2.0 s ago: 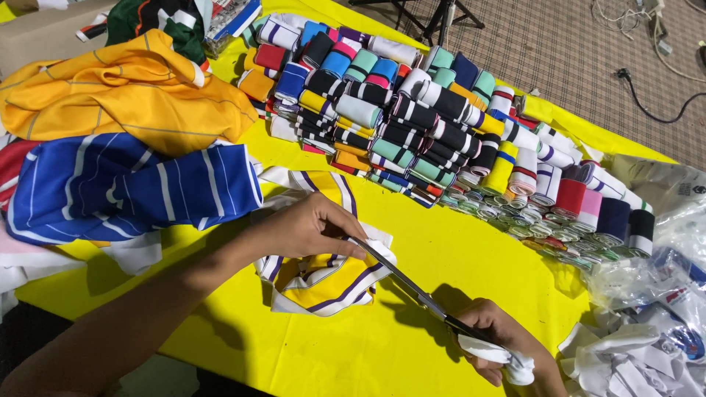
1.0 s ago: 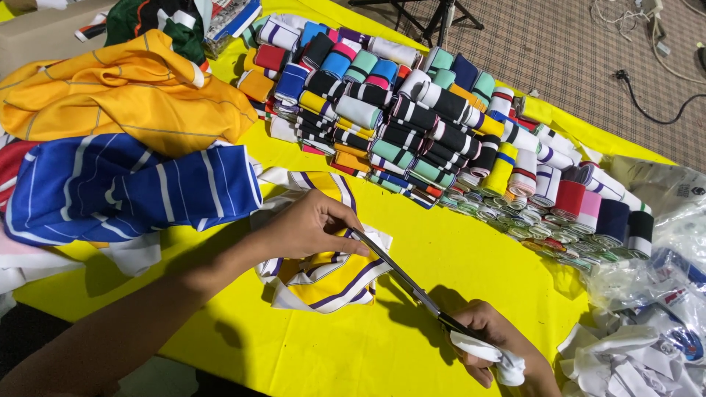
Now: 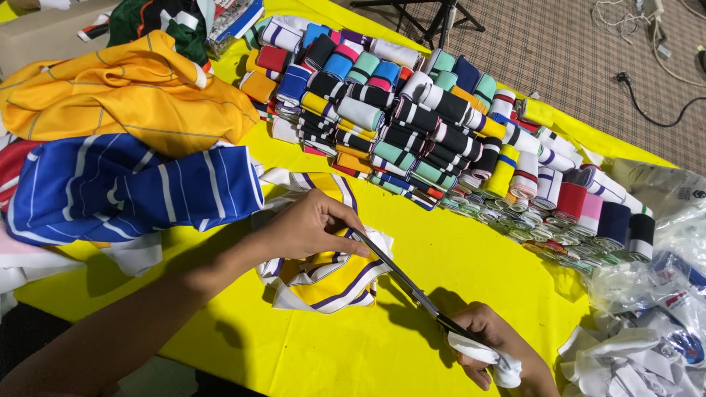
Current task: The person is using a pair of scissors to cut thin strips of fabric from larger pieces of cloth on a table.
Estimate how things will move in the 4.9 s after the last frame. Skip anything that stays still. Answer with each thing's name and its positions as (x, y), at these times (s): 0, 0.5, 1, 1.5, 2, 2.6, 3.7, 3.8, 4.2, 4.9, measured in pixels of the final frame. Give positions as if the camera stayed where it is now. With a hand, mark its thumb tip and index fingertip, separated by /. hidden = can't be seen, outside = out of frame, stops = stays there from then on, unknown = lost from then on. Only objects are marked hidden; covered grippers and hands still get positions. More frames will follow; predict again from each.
left hand: (369, 251)/(370, 238) (367, 254)/(370, 240) (367, 253)/(370, 239) (367, 254)/(371, 240) (364, 249)/(368, 234) (359, 251)/(365, 239) (358, 255)/(364, 241) (358, 255)/(364, 241) (357, 257)/(361, 245) (355, 257)/(354, 249)
right hand: (443, 357)/(463, 359) (455, 356)/(458, 358) (445, 354)/(453, 363) (445, 356)/(462, 359) (448, 336)/(463, 355) (451, 354)/(464, 357) stops

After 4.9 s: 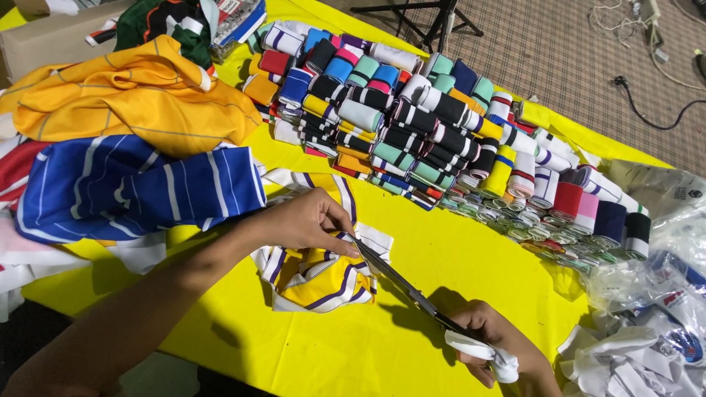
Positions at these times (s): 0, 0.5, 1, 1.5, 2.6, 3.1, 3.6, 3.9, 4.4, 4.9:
large scissors with cloth-wrapped handle: (421, 299) (433, 296) (433, 262) (437, 245) (451, 246) (453, 242) (450, 243) (449, 244) (464, 241) (479, 246)
yellow fabric strip with purple and white stripes: (322, 269) (322, 266) (339, 283) (351, 269) (345, 236) (349, 224) stops
left hand: (355, 255)/(354, 248) (356, 249)/(359, 238) (378, 264)/(400, 234) (350, 327)/(356, 259) (416, 313)/(420, 262) (410, 287)/(430, 260) (406, 282)/(423, 272) (397, 275)/(418, 268) (393, 263)/(412, 262) (404, 287)/(423, 267)
right hand: (450, 353)/(458, 358) (451, 349)/(465, 355) (415, 328)/(430, 316) (406, 294)/(424, 306) (414, 294)/(432, 307) (417, 288)/(435, 302) (416, 290)/(429, 300) (414, 291)/(428, 299) (424, 284)/(424, 284) (433, 279)/(433, 290)

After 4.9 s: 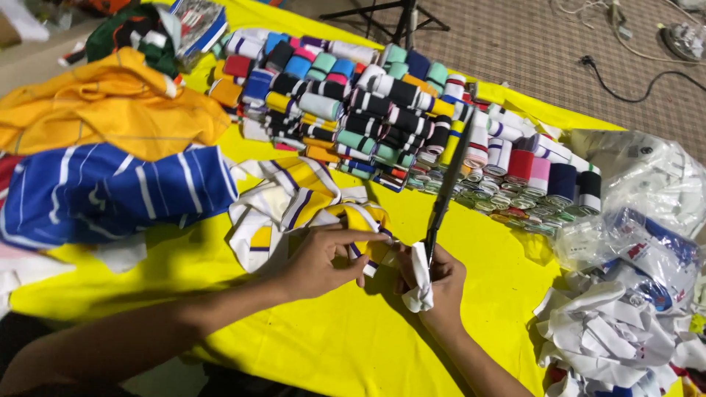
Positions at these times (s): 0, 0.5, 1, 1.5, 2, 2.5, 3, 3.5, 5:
large scissors with cloth-wrapped handle: (437, 215) (402, 239) (397, 251) (393, 248) (390, 231) (388, 232) (383, 233) stops
yellow fabric strip with purple and white stripes: (309, 206) (324, 204) (329, 187) (328, 186) (337, 171) (335, 176) (333, 177) stops
left hand: (371, 260)/(387, 240) (347, 206)/(351, 187) (318, 172)/(325, 145) (335, 192)/(337, 153) (347, 180)/(350, 129) (341, 185)/(346, 140) (342, 193)/(343, 141) stops
right hand: (397, 251)/(400, 262) (392, 298)/(400, 299) (450, 303)/(435, 313) (439, 303)/(425, 311) (424, 279)/(408, 286) (416, 279)/(407, 287) (408, 283)/(404, 290) (407, 282)/(405, 289) (409, 289)/(403, 291)

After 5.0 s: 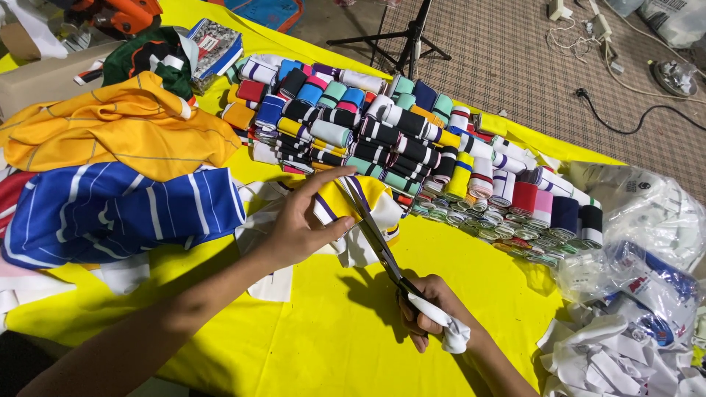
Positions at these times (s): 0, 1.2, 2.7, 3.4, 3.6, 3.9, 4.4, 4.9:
left hand: (352, 222)/(352, 172) (355, 227)/(353, 168) (355, 231)/(348, 161) stops
right hand: (420, 321)/(411, 321) (416, 321)/(410, 322) (392, 321)/(407, 324) stops

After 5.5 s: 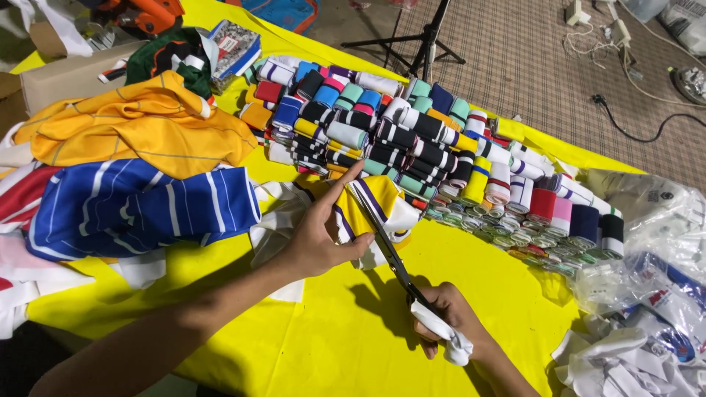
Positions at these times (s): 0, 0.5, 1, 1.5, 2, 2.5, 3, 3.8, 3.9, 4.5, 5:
left hand: (373, 240)/(362, 162) (360, 210)/(359, 167) (363, 213)/(356, 167) (365, 218)/(358, 161) (369, 229)/(369, 168) stops
right hand: (408, 320)/(417, 328) (413, 315)/(421, 325) (412, 314)/(424, 327) (430, 329)/(419, 333) (432, 331)/(420, 332) (427, 335)/(422, 335) (415, 335)/(420, 336) (420, 337)/(420, 334) (418, 336)/(418, 332) (403, 333)/(416, 334) (402, 324)/(417, 333)

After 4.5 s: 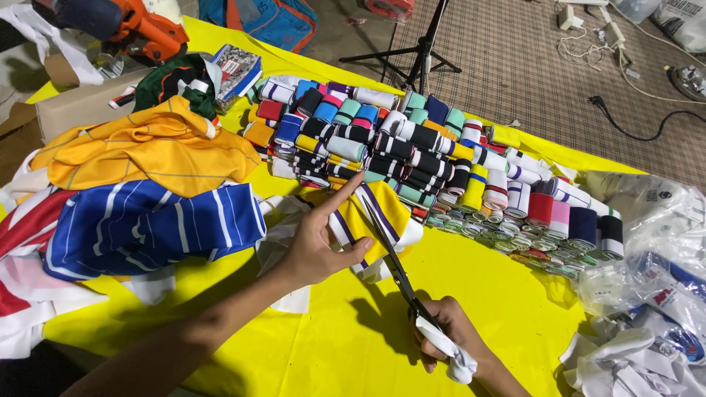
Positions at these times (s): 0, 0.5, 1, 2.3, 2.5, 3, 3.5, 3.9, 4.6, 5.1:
left hand: (372, 243)/(364, 177) (372, 243)/(363, 175) (373, 247)/(363, 176) (364, 221)/(366, 177) (367, 227)/(365, 175) (371, 239)/(364, 174) (372, 243)/(372, 184) stops
right hand: (408, 341)/(421, 341) (407, 332)/(422, 341) (403, 333)/(420, 341) (410, 327)/(422, 341) (412, 326)/(422, 339) (421, 344)/(421, 341) (410, 342)/(423, 342) (419, 343)/(420, 341) (407, 331)/(418, 340) (405, 333)/(418, 339)

